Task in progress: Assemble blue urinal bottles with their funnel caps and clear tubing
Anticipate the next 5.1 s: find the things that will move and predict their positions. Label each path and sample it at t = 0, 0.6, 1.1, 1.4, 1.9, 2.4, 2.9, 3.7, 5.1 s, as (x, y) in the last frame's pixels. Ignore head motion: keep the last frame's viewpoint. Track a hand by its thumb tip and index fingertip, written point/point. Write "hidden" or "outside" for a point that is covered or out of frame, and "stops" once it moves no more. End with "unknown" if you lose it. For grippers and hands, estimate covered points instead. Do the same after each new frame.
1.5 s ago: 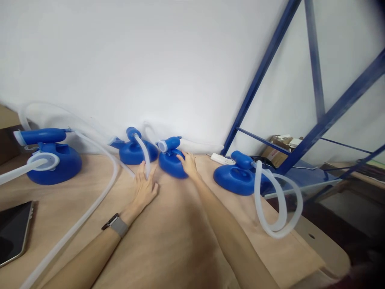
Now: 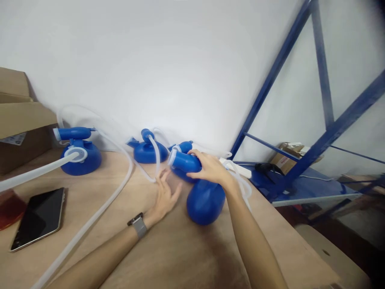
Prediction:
blue funnel cap: (187, 163) (183, 163) (228, 153) (207, 164) (203, 169) (210, 162) (203, 161) (185, 149) (184, 153)
clear corrugated tubing: (242, 181) (237, 176) (265, 169) (256, 177) (251, 176) (260, 175) (247, 173) (247, 168) (262, 166)
translucent white lid with tab: (172, 158) (169, 158) (167, 169) (178, 182) stops
white plastic ring: (174, 159) (165, 165) (201, 153) (182, 165) (176, 175) (163, 186) (169, 184) stops
left hand: (179, 183)/(169, 168) (159, 153)/(164, 153) (160, 166)/(157, 162) (162, 175)/(157, 176) (179, 181)/(172, 188) (167, 192)/(164, 194) (184, 170)/(180, 160) (165, 151)/(159, 154) (161, 149)/(154, 158)
right hand: (188, 175)/(186, 155) (185, 176)/(179, 156) (211, 168)/(210, 148) (201, 176)/(195, 155) (205, 178)/(192, 163) (202, 174)/(199, 153) (193, 176)/(190, 149) (198, 161)/(195, 159) (202, 159)/(198, 157)

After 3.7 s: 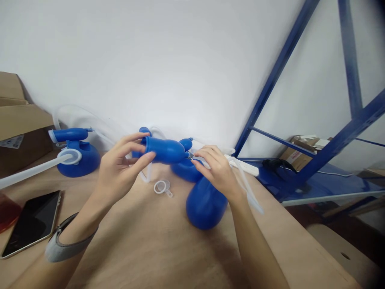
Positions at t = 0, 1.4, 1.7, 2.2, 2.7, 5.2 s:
blue urinal bottle: (206, 204) (206, 204) (206, 204) (206, 204) (206, 204) (194, 216)
blue funnel cap: (167, 150) (166, 155) (165, 152) (166, 152) (177, 164) (153, 183)
clear corrugated tubing: (244, 181) (250, 180) (246, 172) (245, 169) (245, 173) hidden
left hand: (153, 151)/(147, 155) (148, 150)/(142, 160) (149, 151)/(142, 164) (152, 153)/(140, 169) (168, 175)/(169, 154) (192, 203)/(197, 183)
right hand: (194, 160)/(191, 158) (199, 158)/(193, 156) (199, 145)/(195, 168) (193, 148)/(201, 163) (214, 142)/(207, 144) unknown

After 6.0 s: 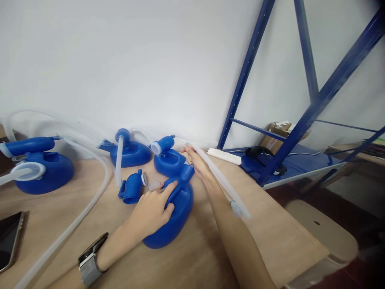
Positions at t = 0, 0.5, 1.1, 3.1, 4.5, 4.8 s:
blue urinal bottle: (171, 213) (174, 228) (158, 218) (152, 212) stops
blue funnel cap: (133, 188) (133, 188) (133, 188) (131, 184) (124, 146) (135, 147)
clear corrugated tubing: (221, 180) (240, 168) (231, 214) (230, 189) stops
white plastic ring: hidden (194, 173) hidden hidden (196, 233) (191, 207)
left hand: (167, 201)/(175, 180) (168, 214)/(178, 192) (150, 196)/(160, 186) (138, 172)/(132, 169) (128, 145)/(116, 132) (136, 146)/(126, 131)
right hand: (183, 142)/(179, 153) (212, 135)/(208, 146) (174, 166)/(186, 175) (210, 226)/(187, 208) (199, 247)/(197, 229) unknown

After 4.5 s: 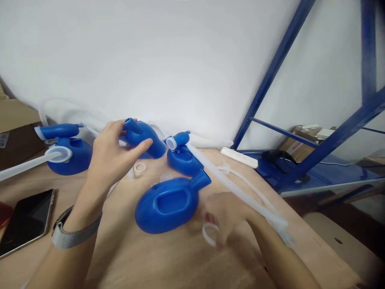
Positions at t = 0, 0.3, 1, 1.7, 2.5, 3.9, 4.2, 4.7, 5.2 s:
blue urinal bottle: (167, 206) (167, 206) (167, 206) (167, 206) (167, 206) (157, 206) (155, 205) (154, 205) (145, 211)
blue funnel cap: (146, 139) (158, 141) (169, 139) (199, 145) (218, 167) (210, 186) stops
white plastic ring: (140, 168) (140, 168) hidden hidden (150, 169) (193, 179) (194, 181) (193, 178) (185, 177)
white plastic ring: (211, 234) (208, 209) (202, 144) (229, 140) (203, 156) hidden hidden hidden hidden
left hand: (150, 139)/(139, 125) (159, 140)/(149, 124) (167, 144)/(146, 126) (164, 147)/(169, 138) (158, 166)/(153, 167) (193, 190)/(199, 179) (195, 189)/(198, 179) (196, 189)/(193, 170) (185, 190)/(185, 162)

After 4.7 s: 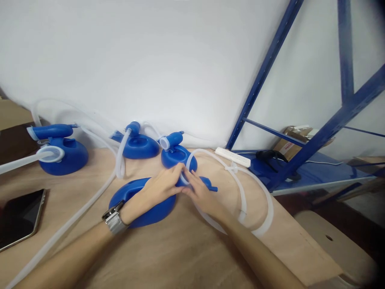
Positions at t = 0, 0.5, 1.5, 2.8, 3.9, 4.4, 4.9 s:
blue urinal bottle: (143, 203) (133, 210) (110, 211) (109, 201) stops
blue funnel cap: (203, 184) (203, 184) (203, 184) (197, 183) (192, 168) (187, 169) (190, 165)
translucent white lid with tab: hidden hidden (154, 185) (173, 152) (179, 153) (169, 150) (172, 141)
white plastic ring: (183, 177) (176, 177) (154, 168) hidden (149, 162) hidden hidden
white plastic ring: hidden hidden (186, 182) (185, 181) (190, 160) (184, 157) (191, 146)
left hand: (187, 188)/(184, 169) (176, 188)/(176, 161) (142, 187)/(126, 184) (177, 152)/(176, 142) (181, 156)/(187, 142) (174, 151)/(187, 147) (186, 176)/(187, 136)
right hand: (180, 188)/(180, 167) (176, 184)/(174, 167) (157, 185)/(160, 182) (184, 186)/(183, 168) (186, 170)/(182, 151) (169, 171)/(175, 141) (179, 149)/(184, 137)

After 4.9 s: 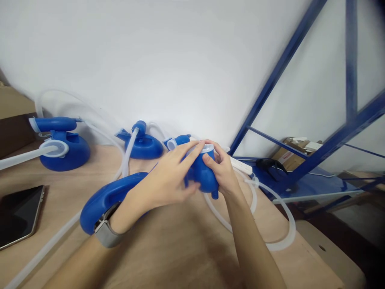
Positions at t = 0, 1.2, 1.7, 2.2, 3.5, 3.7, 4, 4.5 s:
blue funnel cap: (203, 170) (202, 167) (214, 166) (214, 165) (215, 167) (215, 168) (216, 169) (210, 168)
translucent white lid with tab: (206, 148) (202, 141) (214, 137) (214, 139) (216, 141) (216, 141) (216, 142) (187, 168)
white plastic ring: (206, 151) (202, 145) (213, 141) (213, 145) (215, 146) (215, 146) (216, 147) (212, 148)
left hand: (202, 181)/(208, 141) (202, 195)/(205, 134) (212, 194)/(208, 130) (196, 158)/(198, 146) (195, 157)/(198, 155) (192, 154)/(195, 157) (192, 152)/(192, 155) unknown
right hand: (198, 154)/(199, 142) (190, 180)/(203, 136) (210, 170)/(221, 131) (212, 167)/(221, 127) (217, 169)/(221, 131) (217, 169)/(221, 132) (217, 171)/(224, 135) (198, 150)/(194, 150)

